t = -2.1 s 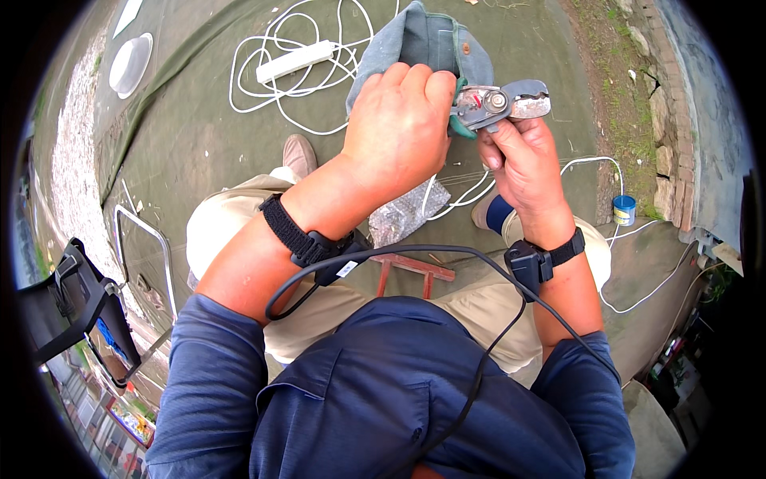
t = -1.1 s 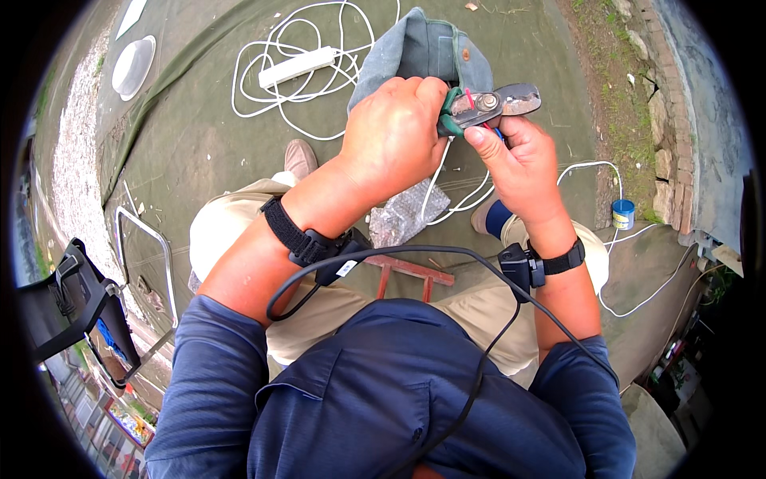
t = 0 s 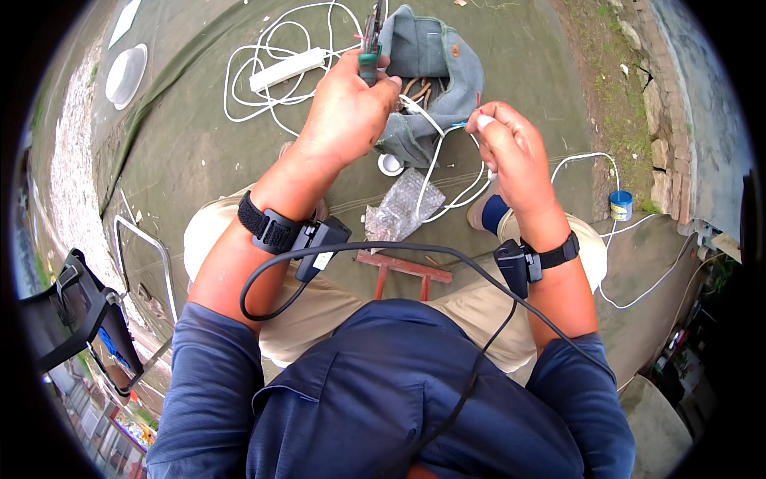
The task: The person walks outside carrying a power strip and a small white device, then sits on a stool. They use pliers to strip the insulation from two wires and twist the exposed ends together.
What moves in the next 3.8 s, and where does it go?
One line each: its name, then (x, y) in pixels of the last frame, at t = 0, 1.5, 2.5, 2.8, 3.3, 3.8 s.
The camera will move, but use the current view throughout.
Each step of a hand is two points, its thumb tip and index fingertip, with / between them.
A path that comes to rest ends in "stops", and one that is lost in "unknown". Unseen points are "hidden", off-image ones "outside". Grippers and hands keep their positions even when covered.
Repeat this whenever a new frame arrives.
green-handled cable cutters: (371, 50) (312, 141) (351, 157) stops
long white power strip cord: (474, 189) (521, 163) (481, 159) (479, 158) (474, 165) (551, 163)
left hand: (400, 81)/(387, 67) (312, 140)/(314, 142) (344, 91)/(334, 81) (361, 95)/(353, 85) (367, 95)/(361, 84) (408, 111)/(398, 94)
right hand: (479, 120)/(476, 133) (560, 132)/(541, 128) (442, 185)/(442, 189) (429, 189)/(427, 190) (470, 137)/(466, 140) (566, 105)/(557, 105)

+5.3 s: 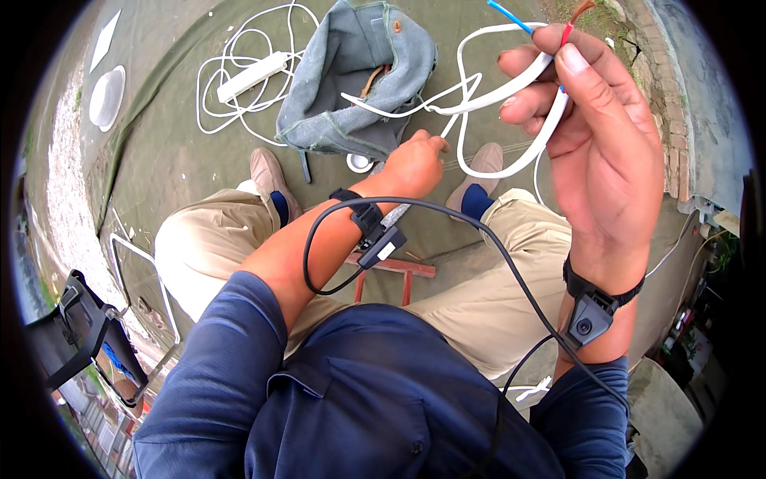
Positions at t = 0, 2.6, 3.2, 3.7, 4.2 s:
long white power strip cord: (491, 102) hidden (459, 107) (435, 183) (414, 193)
short white cable piece: (449, 92) (241, 27) (310, 19) (350, 199) (349, 195)
left hand: (434, 161)/(443, 147) (221, 26)/outside (328, 60)/(323, 94) (426, 171)/(419, 173) (377, 117)/(381, 97)

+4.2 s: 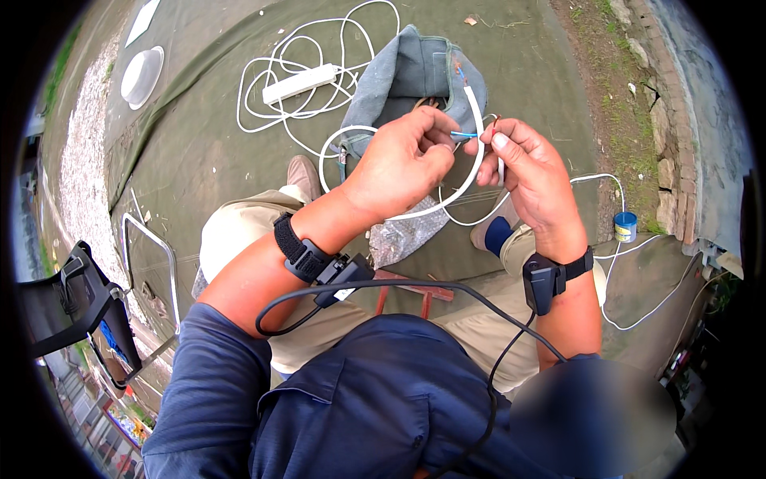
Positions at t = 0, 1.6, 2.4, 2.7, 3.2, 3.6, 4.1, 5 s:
short white cable piece: (413, 214) (314, 180) (400, 217) (412, 206) (401, 222) (412, 236) (418, 237) (423, 234)
left hand: (452, 150)/(454, 133) (471, 156)/(477, 145) (462, 128)/(465, 127) (468, 142)/(471, 130) (466, 132)/(464, 126) (388, 51)/(391, 53) (463, 133)/(473, 124) (443, 111)/(448, 100)
right hand: (499, 134)/(483, 135) (508, 130)/(488, 117) (498, 131)/(489, 126) (495, 133)/(488, 128) (467, 152)/(460, 144) (495, 146)/(482, 147) (495, 147)/(480, 142) (503, 145)/(497, 138)

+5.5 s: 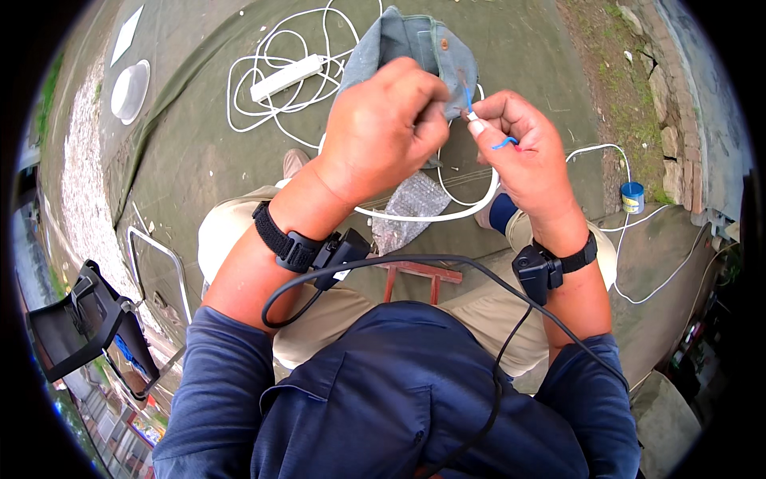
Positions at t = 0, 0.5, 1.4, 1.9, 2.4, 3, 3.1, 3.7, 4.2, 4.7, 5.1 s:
long white power strip cord: (455, 200) (458, 200) (472, 202) stops
short white cable piece: (409, 218) (412, 218) (405, 216) (401, 211) (410, 211) (396, 207) stops
left hand: (425, 97)/(429, 89) (452, 113)/(457, 95) (456, 120)/(456, 108) (452, 117)/(444, 109) (455, 125)/(455, 116) (453, 114)/(447, 105) (450, 107)/(448, 104) (447, 104)/(452, 106) (441, 101)/(449, 100) (447, 107)/(451, 105) (449, 109)/(448, 99)

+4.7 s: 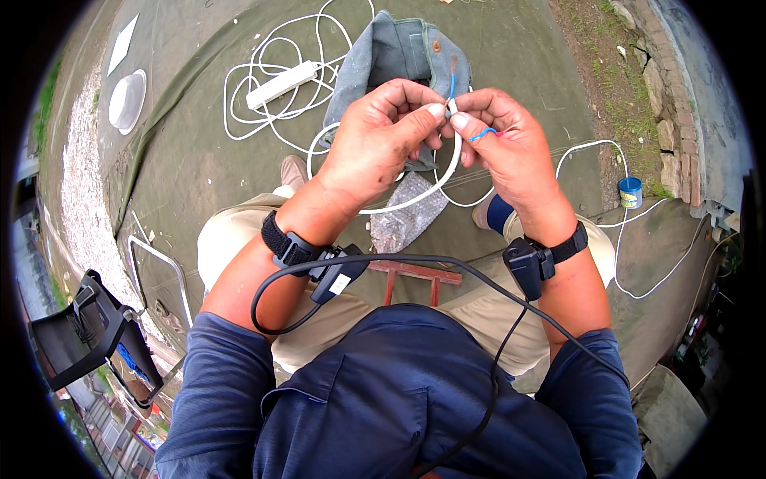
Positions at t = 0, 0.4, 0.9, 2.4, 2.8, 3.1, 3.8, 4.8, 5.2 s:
short white cable piece: (383, 211) (384, 211) (314, 154) (311, 156) (407, 188) (390, 201) (372, 202) (382, 206) (384, 210)
left hand: (437, 110)/(441, 107) (439, 112)/(439, 102) (463, 147)/(461, 132) (447, 153)/(455, 135) (440, 127)/(434, 117) (431, 117)/(427, 114) (417, 98)/(416, 97) (439, 125)/(437, 116) (435, 132)/(434, 117)
right hand: (461, 117)/(451, 109) (459, 113)/(453, 102) (450, 120)/(447, 105) (456, 116)/(454, 99) (449, 125)/(446, 107) (463, 112)/(446, 104) (471, 113)/(449, 115) (456, 114)/(448, 123) (461, 119)/(452, 130)

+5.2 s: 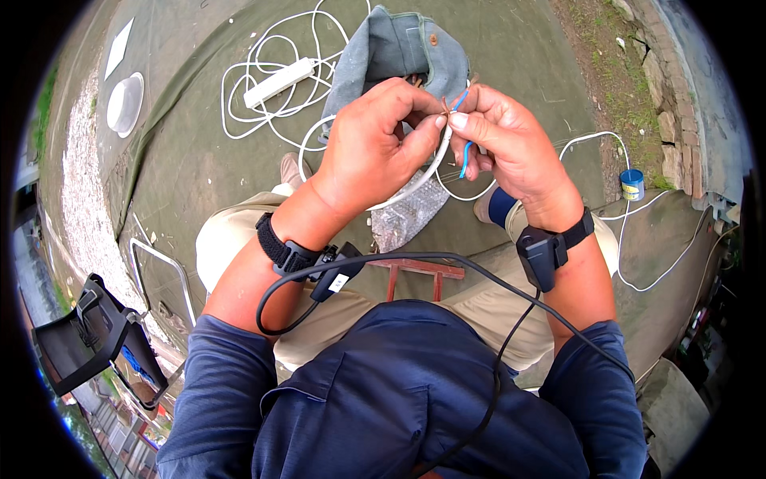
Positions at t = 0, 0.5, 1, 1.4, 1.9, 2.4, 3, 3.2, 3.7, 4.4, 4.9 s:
short white cable piece: (383, 205) (387, 210) (384, 207) (384, 206) (421, 176) (317, 133) (403, 185) (404, 186) (318, 129) (429, 163) (418, 160)
left hand: (434, 125)/(431, 110) (428, 125)/(446, 111) (425, 124)/(445, 114) (428, 125)/(445, 113) (436, 128)/(434, 119) (431, 133)/(429, 132) (419, 126)/(436, 118) (424, 133)/(437, 124) (427, 131)/(424, 140) (430, 130)/(430, 121) (419, 131)/(423, 121)
right hand: (460, 111)/(451, 122) (463, 116)/(455, 127) (467, 116)/(456, 126) (462, 118)/(455, 121) (458, 122)/(453, 121) (456, 129)/(458, 121) (455, 125)/(456, 126) (454, 128)/(454, 129) (452, 135)/(452, 127) (455, 126)/(457, 127) (458, 126)/(461, 122)

